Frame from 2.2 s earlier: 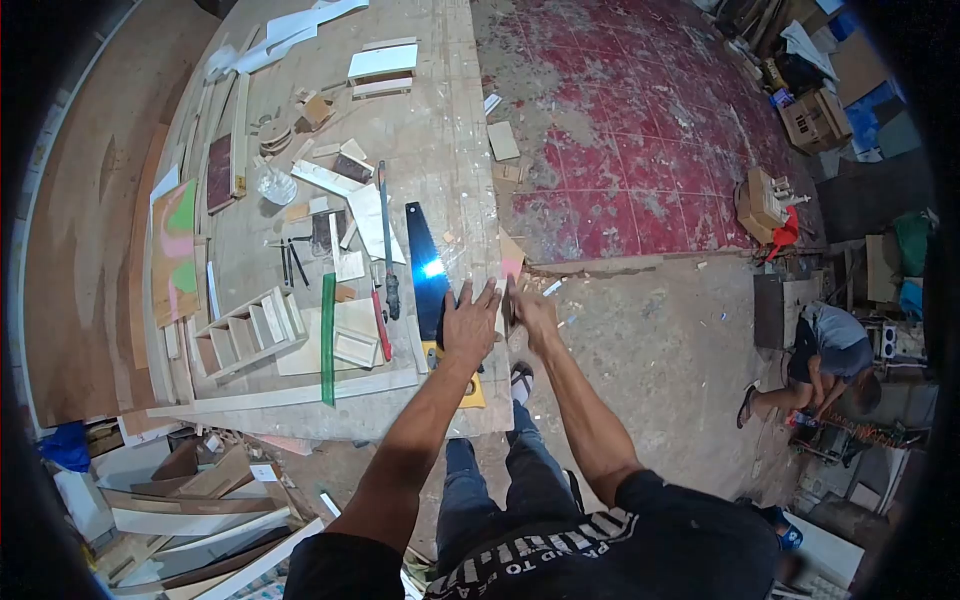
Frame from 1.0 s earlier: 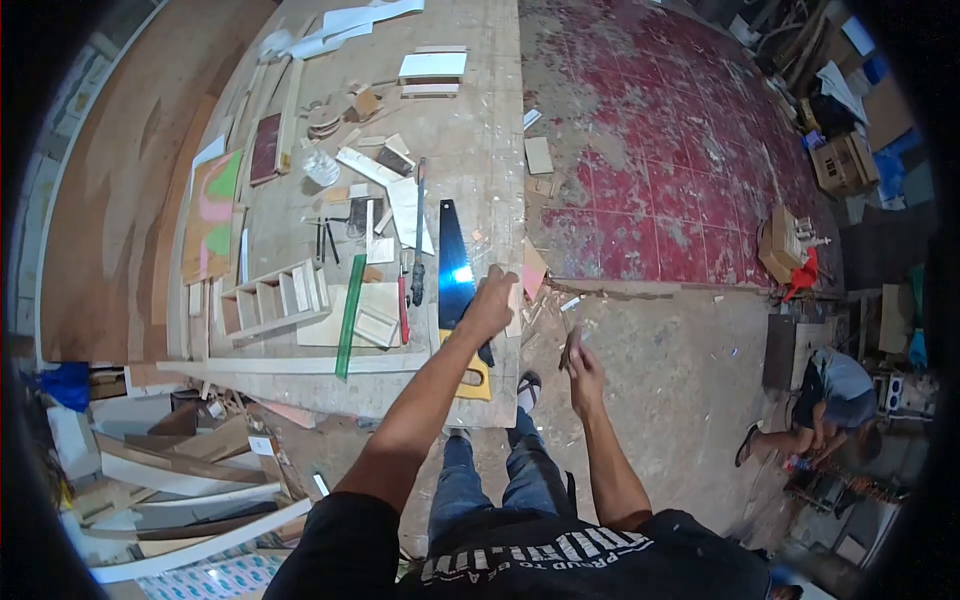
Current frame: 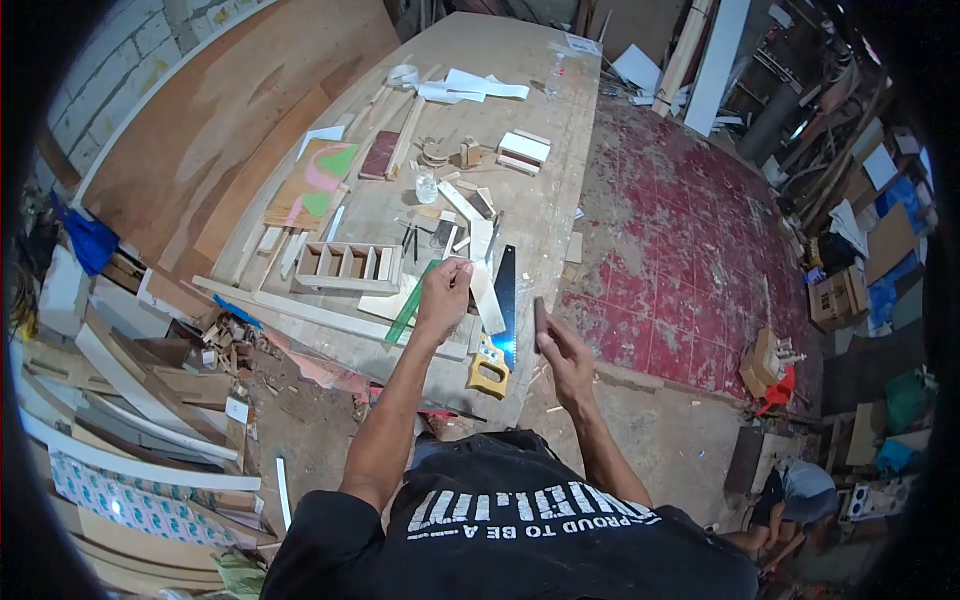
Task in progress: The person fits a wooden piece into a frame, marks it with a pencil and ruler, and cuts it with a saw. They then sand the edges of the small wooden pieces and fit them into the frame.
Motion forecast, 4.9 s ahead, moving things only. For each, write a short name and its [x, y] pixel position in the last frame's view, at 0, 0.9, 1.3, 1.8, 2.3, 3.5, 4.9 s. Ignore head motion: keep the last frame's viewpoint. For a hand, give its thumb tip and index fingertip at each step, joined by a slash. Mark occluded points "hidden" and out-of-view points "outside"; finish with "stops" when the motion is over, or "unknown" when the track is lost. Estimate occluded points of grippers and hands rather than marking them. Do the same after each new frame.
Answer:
small pale wooden slat: [486, 298] [360, 284] [379, 286] [415, 276] [435, 268] [448, 271] [451, 276]
dark red sanding block: [540, 322] [385, 301] [423, 261] [459, 256] [473, 334] [489, 244] [486, 256]
left hand: [469, 266]/[475, 271] [373, 255]/[384, 252] [380, 266]/[389, 262] [406, 244]/[417, 248] [424, 234]/[426, 235] [448, 273]/[459, 273] [451, 266]/[463, 260]
right hand: [539, 339]/[542, 316] [373, 314]/[343, 290] [410, 276]/[391, 241] [467, 253]/[453, 245] [489, 321]/[460, 315] [484, 257]/[489, 232] [479, 277]/[472, 240]

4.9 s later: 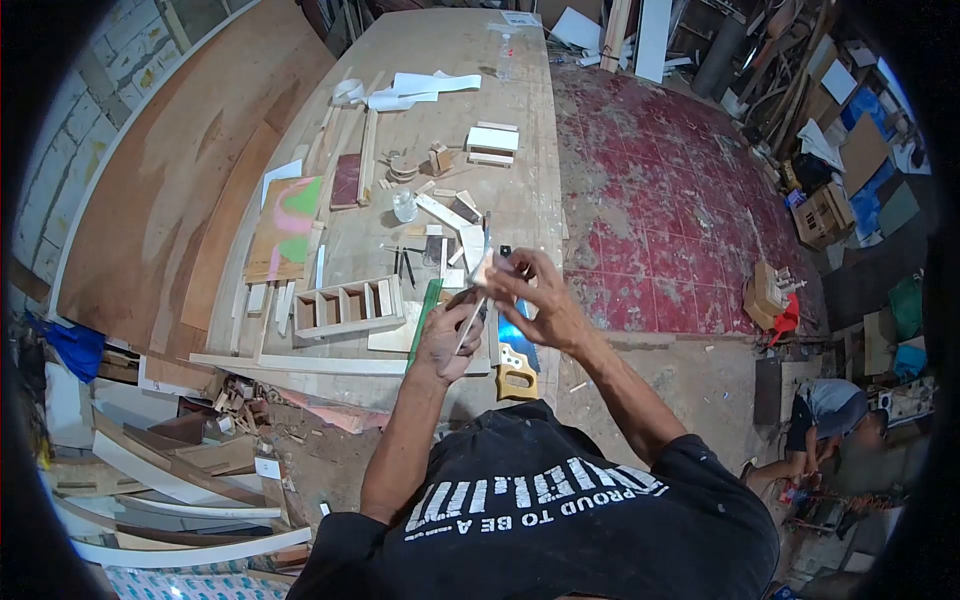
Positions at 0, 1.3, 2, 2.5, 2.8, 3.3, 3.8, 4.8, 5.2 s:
small pale wooden slat: [473, 312] [463, 315] [461, 316] [425, 352] [419, 358] [393, 327] [390, 304] [392, 297] [391, 295]
dark red sanding block: [502, 280] [492, 292] [491, 318] [493, 335] [483, 347] stops
left hand: [470, 302]/[481, 292] [460, 304]/[472, 298] [462, 293]/[477, 289] [410, 343]/[410, 337] [404, 350]/[399, 347] [383, 327]/[375, 314] [379, 294]/[374, 286] [383, 297]/[388, 304] [385, 294]/[388, 302]
right hand: [504, 308]/[491, 274] [496, 318]/[488, 287] [491, 337]/[475, 308] [493, 342]/[488, 320] [478, 349]/[475, 333] [404, 334]/[408, 322] [398, 316]/[400, 318] [400, 310]/[398, 288] [391, 323]/[395, 292]

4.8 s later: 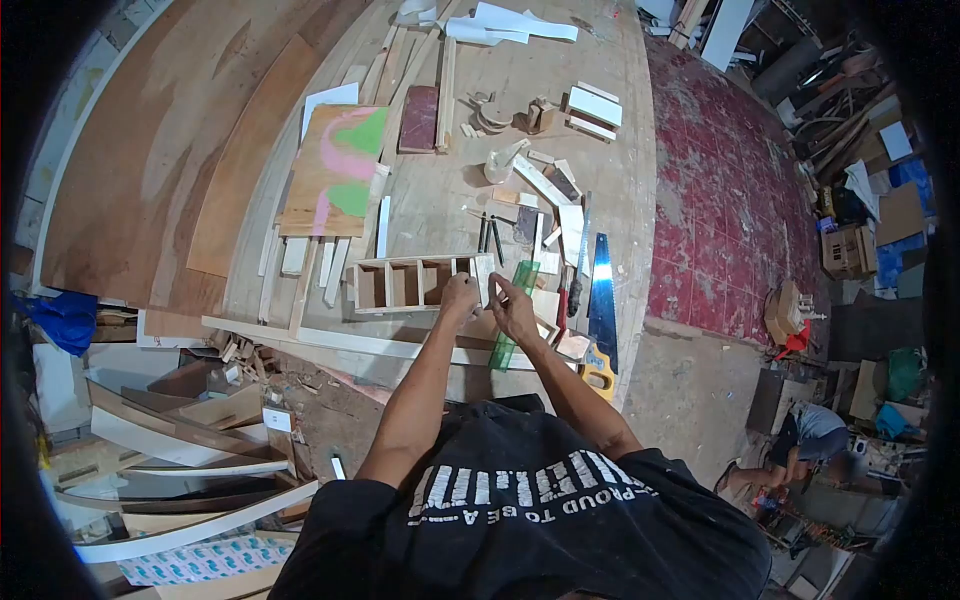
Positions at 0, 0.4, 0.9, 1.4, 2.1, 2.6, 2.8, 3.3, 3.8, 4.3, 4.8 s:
right hand: [495, 299]/[494, 272] [484, 313]/[491, 276] [487, 312]/[488, 270] [488, 311]/[481, 260] [487, 310]/[480, 261] [489, 308]/[481, 258] [489, 309]/[482, 259] [506, 280]/[508, 266] [491, 311]/[492, 294] [492, 314]/[489, 300] [478, 259]/[473, 251]

